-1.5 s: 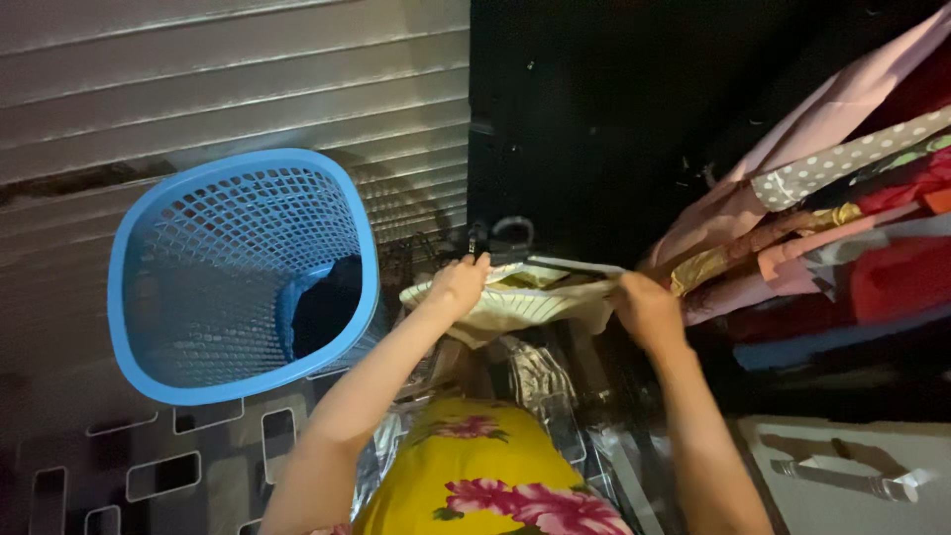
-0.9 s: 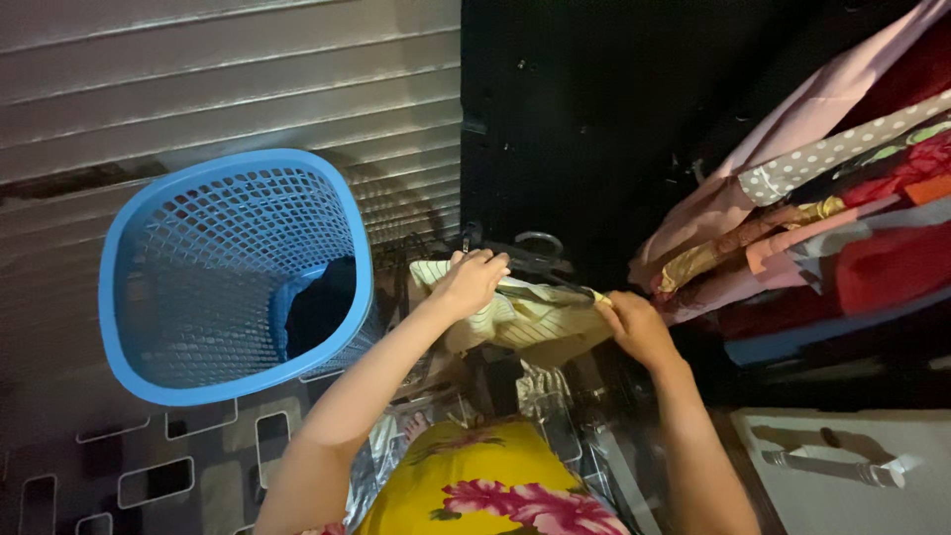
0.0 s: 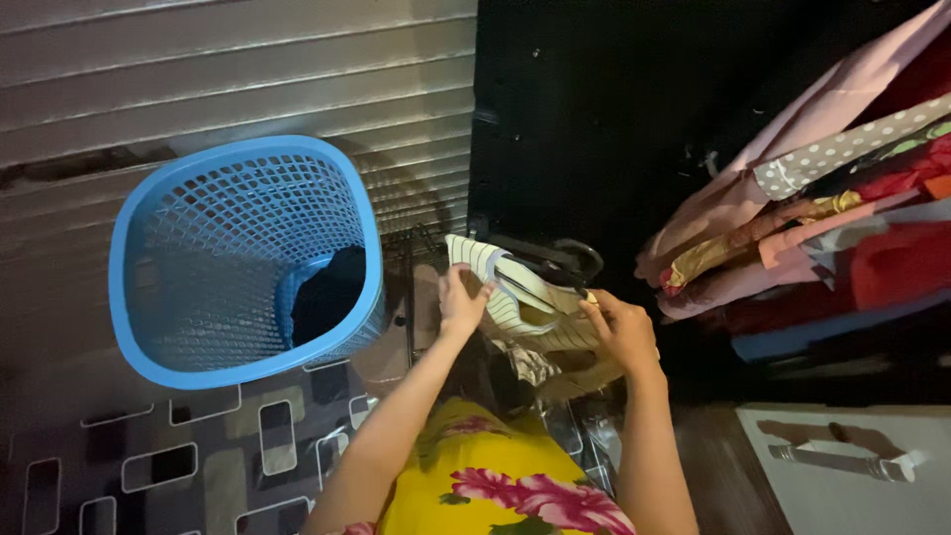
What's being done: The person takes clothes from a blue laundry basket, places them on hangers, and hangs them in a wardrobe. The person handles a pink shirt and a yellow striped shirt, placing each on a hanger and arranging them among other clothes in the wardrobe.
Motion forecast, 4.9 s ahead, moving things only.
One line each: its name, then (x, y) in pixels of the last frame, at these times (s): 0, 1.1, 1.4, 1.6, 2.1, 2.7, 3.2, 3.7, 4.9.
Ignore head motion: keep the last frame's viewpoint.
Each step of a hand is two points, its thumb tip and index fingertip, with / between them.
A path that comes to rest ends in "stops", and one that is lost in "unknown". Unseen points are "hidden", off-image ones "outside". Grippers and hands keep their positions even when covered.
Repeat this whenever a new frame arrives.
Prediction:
yellow striped shirt: (538, 320) (532, 310) (525, 303) (521, 306) (529, 326) (483, 335) (449, 353) (450, 367) (514, 311)
black plastic hanger: (557, 273) (592, 272) (581, 277) (583, 277) (555, 276) (502, 280) (455, 315) (446, 314) (509, 257)
left hand: (495, 286)/(467, 267) (457, 242)/(454, 235) (447, 238)/(444, 227) (458, 247)/(457, 239) (470, 272)/(468, 268) (450, 297)/(449, 289) (437, 326)/(434, 314) (432, 322)/(427, 308) (496, 267)/(490, 261)
right hand: (582, 305)/(587, 292) (614, 290)/(618, 278) (604, 288)/(606, 282) (601, 289)/(606, 290) (575, 286)/(575, 285) (518, 293)/(520, 284) (477, 324)/(480, 313) (501, 323)/(497, 311) (539, 311)/(536, 297)

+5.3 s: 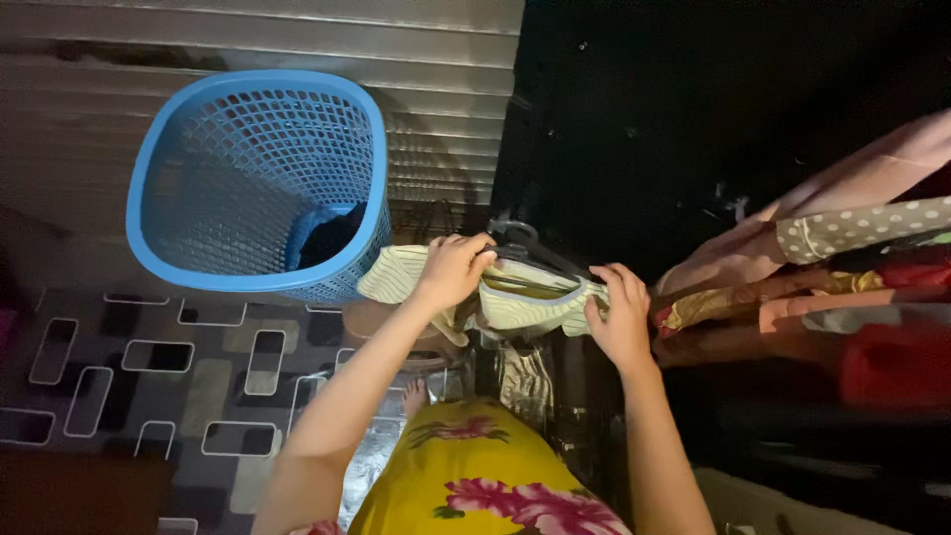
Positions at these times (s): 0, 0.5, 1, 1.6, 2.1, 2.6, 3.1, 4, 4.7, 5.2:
yellow striped shirt: (505, 305) (492, 292) (497, 307) (509, 298) (511, 297) (523, 298) (520, 299) (500, 301) (474, 308) (477, 302)
black plastic hanger: (513, 253) (499, 238) (514, 264) (573, 266) (545, 275) (579, 270) (584, 273) (550, 259) (501, 275) (491, 253)
left hand: (491, 255)/(490, 250) (481, 243)/(478, 238) (499, 266)/(501, 257) (452, 244)/(456, 227) (490, 260)/(505, 247) (476, 246)/(473, 212) (436, 240)/(439, 231) (440, 238)/(441, 234) (480, 278)/(484, 265) (470, 254)/(469, 245)
right hand: (591, 298)/(597, 272) (578, 293)/(586, 284) (520, 282)/(538, 284) (575, 283)/(603, 298) (542, 291)/(562, 295) (577, 286)/(584, 287) (581, 289)/(592, 296) (550, 283)/(570, 295) (502, 291)/(514, 287) (559, 294)/(565, 284)

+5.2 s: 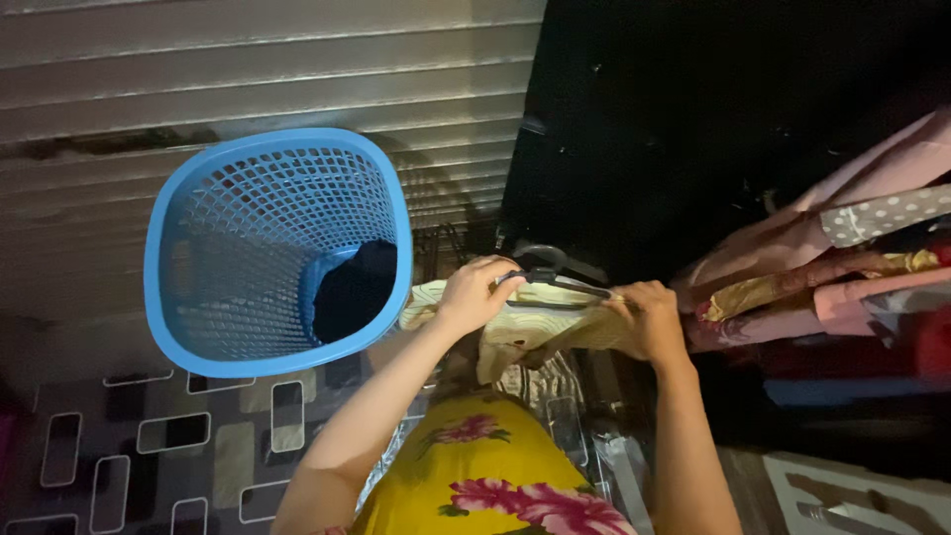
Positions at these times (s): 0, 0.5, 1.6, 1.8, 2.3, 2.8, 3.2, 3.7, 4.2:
yellow striped shirt: (532, 324) (559, 317) (556, 338) (545, 339) (519, 342) (505, 348) (508, 356) (560, 329) (597, 278)
black plastic hanger: (541, 275) (573, 272) (570, 286) (562, 289) (535, 295) (537, 298) (540, 307) (615, 276) (670, 240)
left hand: (522, 280)/(516, 269) (552, 277)/(546, 269) (556, 294)/(547, 287) (524, 305)/(518, 286) (447, 310)/(446, 306) (431, 306)/(429, 302) (458, 291)/(459, 284) (479, 290)/(450, 253) (490, 241)/(480, 226)
right hand: (610, 303)/(614, 292) (621, 304)/(624, 276) (577, 298)/(579, 288) (573, 296)/(572, 287) (545, 299)/(546, 288) (540, 308)/(548, 301) (552, 317)/(562, 311) (627, 285)/(631, 283) (676, 251)/(677, 251)

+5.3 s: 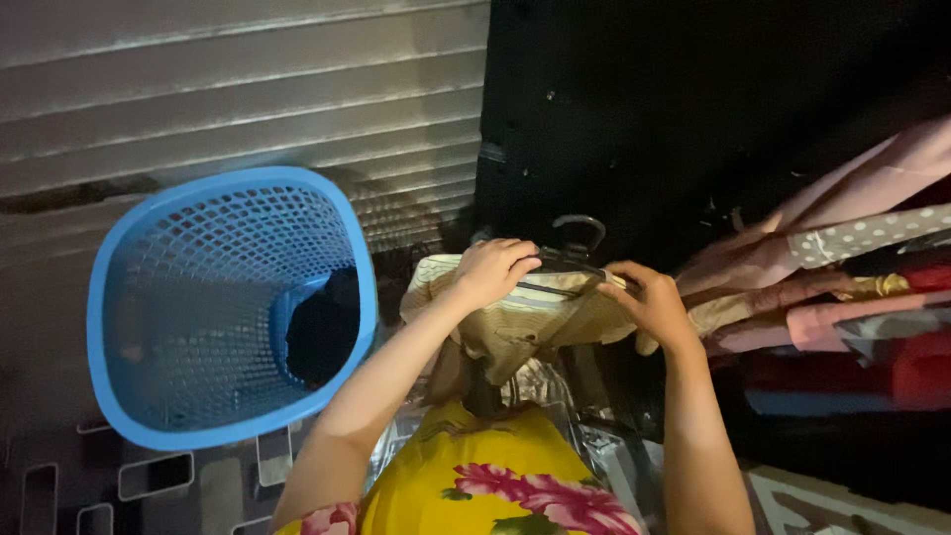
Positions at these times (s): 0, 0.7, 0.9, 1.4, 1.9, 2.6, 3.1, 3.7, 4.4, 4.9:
yellow striped shirt: (532, 312) (533, 305) (544, 309) (567, 337) (553, 332) (539, 308) (545, 300) (549, 307) (544, 307) (542, 302)
black plastic hanger: (565, 260) (557, 258) (556, 256) (565, 280) (562, 281) (579, 267) (586, 260) (576, 270) (594, 267) (593, 265)
left hand: (536, 259)/(532, 252) (524, 254)/(527, 246) (532, 253)/(532, 244) (553, 273)/(553, 267) (553, 277)/(551, 270) (531, 247)/(539, 222) (509, 227)/(514, 226) (529, 260)/(531, 249) (514, 248)/(516, 227) (499, 227)/(500, 225)
right hand: (599, 287)/(606, 271) (638, 310)/(645, 299) (644, 322)/(657, 304) (663, 340)/(661, 332) (623, 329)/(630, 309) (603, 287)/(607, 276) (604, 284)/(609, 274) (596, 292)/(601, 282) (612, 290)/(616, 280) (609, 292)/(613, 281)

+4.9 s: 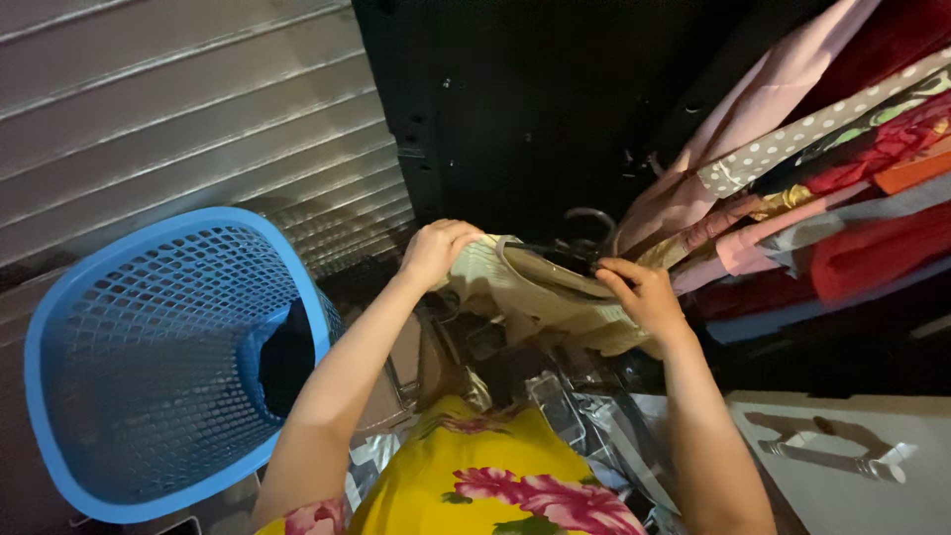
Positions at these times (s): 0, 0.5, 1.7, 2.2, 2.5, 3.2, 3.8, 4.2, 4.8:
yellow striped shirt: (538, 300) (535, 307) (531, 305) (550, 315) (548, 319) stops
black plastic hanger: (580, 253) (552, 259) (536, 254) (553, 265) (554, 267) (564, 271) stops
left hand: (478, 236)/(478, 233) (513, 256)/(516, 244) (511, 256)/(510, 246) (530, 267)/(530, 256) (531, 270)/(533, 260) (542, 274)/(538, 264) (543, 274)/(537, 264) (541, 271)/(536, 258) (542, 275)/(541, 268)
right hand: (601, 276)/(603, 263) (579, 280)/(580, 266) (618, 282)/(618, 281) (633, 315)/(630, 290) (630, 317)/(633, 301) (622, 325)/(623, 303) (630, 316)/(633, 301) (645, 313)/(647, 306) (633, 316)/(639, 296)

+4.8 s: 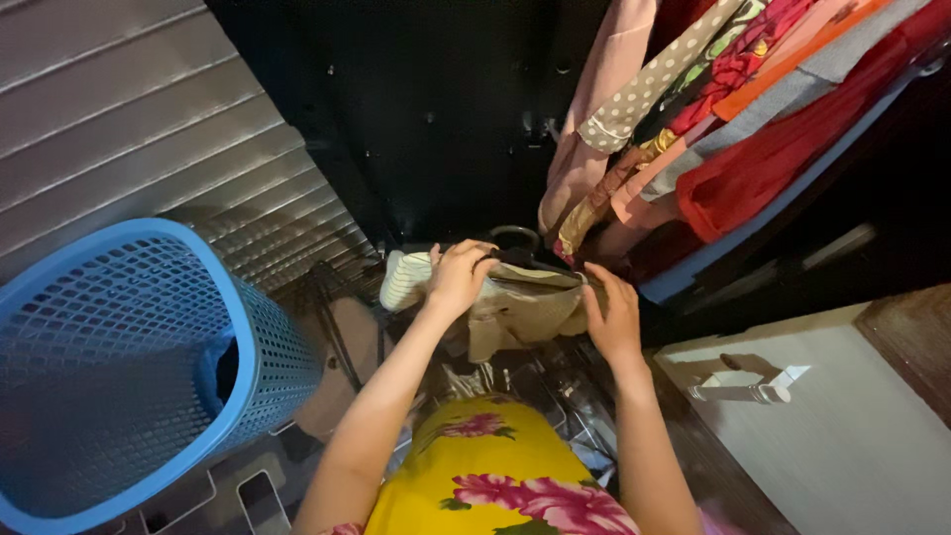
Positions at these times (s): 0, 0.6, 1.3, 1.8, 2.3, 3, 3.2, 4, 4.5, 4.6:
black plastic hanger: (511, 257) (513, 256) (516, 259) (532, 268) (545, 264) (555, 260) (561, 257) (557, 254) (544, 261) (536, 262)
left hand: (493, 260)/(493, 253) (491, 258)/(489, 251) (494, 261)/(496, 252) (503, 273)/(506, 258) (457, 258)/(459, 253) (427, 255)/(422, 233) (425, 250)/(424, 241) (404, 256)/(398, 257) (443, 252)/(442, 227) (473, 261)/(471, 233)
right hand: (585, 289)/(588, 269) (598, 295)/(592, 276) (580, 294)/(587, 272) (555, 282)/(557, 270) (567, 280)/(569, 268) (578, 277)/(581, 265) (583, 274)/(586, 263) (578, 273)/(580, 260) (563, 277)/(566, 265) (557, 277)/(562, 266)

